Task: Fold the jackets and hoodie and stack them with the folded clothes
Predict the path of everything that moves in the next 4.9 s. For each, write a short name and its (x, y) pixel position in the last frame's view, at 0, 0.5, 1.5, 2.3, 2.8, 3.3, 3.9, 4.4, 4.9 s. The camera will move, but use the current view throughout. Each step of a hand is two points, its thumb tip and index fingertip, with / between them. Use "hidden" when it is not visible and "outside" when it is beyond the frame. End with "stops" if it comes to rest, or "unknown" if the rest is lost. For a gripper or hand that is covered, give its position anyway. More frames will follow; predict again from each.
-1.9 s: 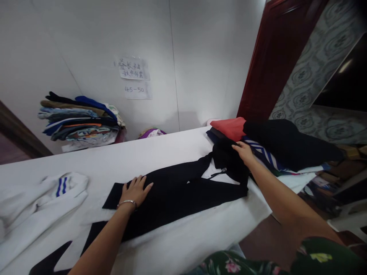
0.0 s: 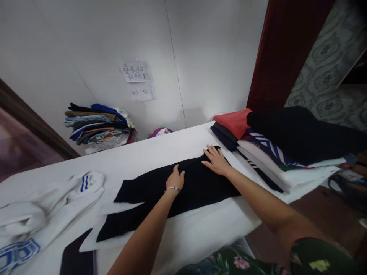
white hooded jacket with black sleeves: (183, 188) (184, 189) (198, 186) (194, 189) (187, 191) (184, 195) (183, 190) (182, 190) (182, 192)
left hand: (183, 171)/(178, 166) (182, 173)/(180, 165) (187, 177)/(183, 170) (160, 195)/(155, 187) (159, 191)/(154, 186) (196, 189)/(193, 176) stops
right hand: (204, 163)/(204, 152) (207, 167)/(208, 160) (233, 170)/(230, 169) (227, 173)/(225, 160) (188, 196)/(184, 183) (202, 182)/(197, 168) (219, 157)/(212, 153) (214, 152)/(218, 154) (216, 150)/(216, 146)

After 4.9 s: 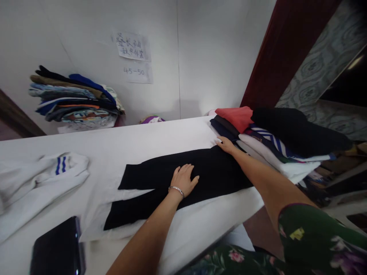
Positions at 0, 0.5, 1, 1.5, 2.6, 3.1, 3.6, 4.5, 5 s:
white hooded jacket with black sleeves: (181, 181) (185, 179) (184, 178) (189, 179) (191, 176) (191, 177) (201, 174) (219, 166) (222, 167)
left hand: (197, 176)/(194, 167) (197, 174)/(194, 166) (196, 174)/(194, 166) (197, 176)/(195, 167) (131, 180)/(110, 183) unknown
right hand: (217, 142)/(216, 138) (258, 176)/(252, 164) (258, 180)/(247, 169) (202, 171)/(198, 159) (198, 176)/(195, 164) (198, 181)/(193, 169) (196, 180)/(192, 170) (196, 179)/(194, 175) (237, 151)/(226, 151)

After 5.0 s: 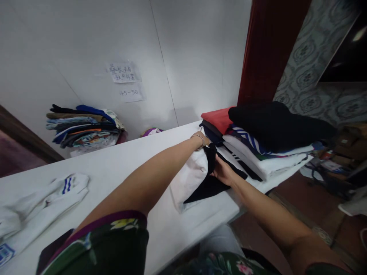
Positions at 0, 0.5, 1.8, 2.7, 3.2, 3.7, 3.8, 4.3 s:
right hand: (214, 155)/(205, 156) (231, 154)/(218, 158) (221, 161)/(220, 153) (210, 146)/(210, 147) (210, 150)/(211, 150) (235, 167)/(233, 168) (235, 183)/(233, 184) (218, 185)/(218, 187)

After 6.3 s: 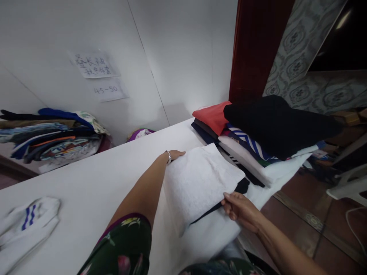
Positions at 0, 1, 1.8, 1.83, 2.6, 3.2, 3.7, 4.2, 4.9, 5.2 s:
white hooded jacket with black sleeves: (202, 183) (204, 183) (201, 183) (201, 183) (164, 196) (170, 197) (164, 202) (159, 204) (157, 206) (161, 204)
right hand: (224, 192)/(223, 203) (211, 213)/(215, 230) (208, 164)/(209, 158) (210, 163)/(212, 157) (191, 180)/(193, 170) (167, 173)/(170, 163) (183, 177)/(184, 171) (198, 208)/(182, 203) (212, 213)/(189, 207) (193, 208)/(180, 203)

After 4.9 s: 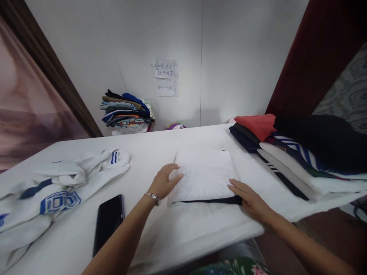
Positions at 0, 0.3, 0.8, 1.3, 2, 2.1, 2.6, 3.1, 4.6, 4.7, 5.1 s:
white hooded jacket with black sleeves: (204, 176) (205, 176) (206, 176) (206, 177) (208, 175) (208, 175) (207, 174) (211, 178) (208, 179) stops
left hand: (181, 175)/(180, 170) (197, 174)/(192, 162) (195, 170)/(191, 163) (194, 157)/(188, 156) (193, 157)/(187, 154) (192, 156)/(185, 153) (188, 172)/(174, 164) (192, 185)/(178, 171) (187, 174)/(188, 176) (188, 176)/(188, 176) (186, 178)/(186, 177)
right hand: (247, 200)/(228, 187) (234, 187)/(223, 179) (208, 157)/(208, 154) (213, 153)/(213, 154) (231, 170)/(230, 165) (236, 177)/(235, 170) (241, 181)/(240, 174) (247, 184)/(242, 175) (253, 195)/(252, 182) (255, 196)/(254, 184) (261, 192)/(259, 188)

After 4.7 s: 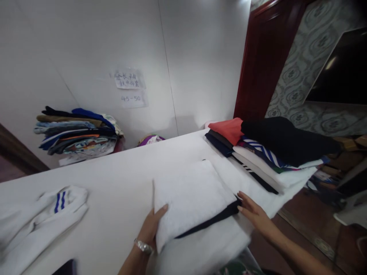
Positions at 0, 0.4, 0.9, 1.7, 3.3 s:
left hand: (168, 203)/(169, 202) (166, 206)/(167, 203) (167, 208)/(172, 206) (156, 200)/(170, 199) (170, 205)/(172, 206)

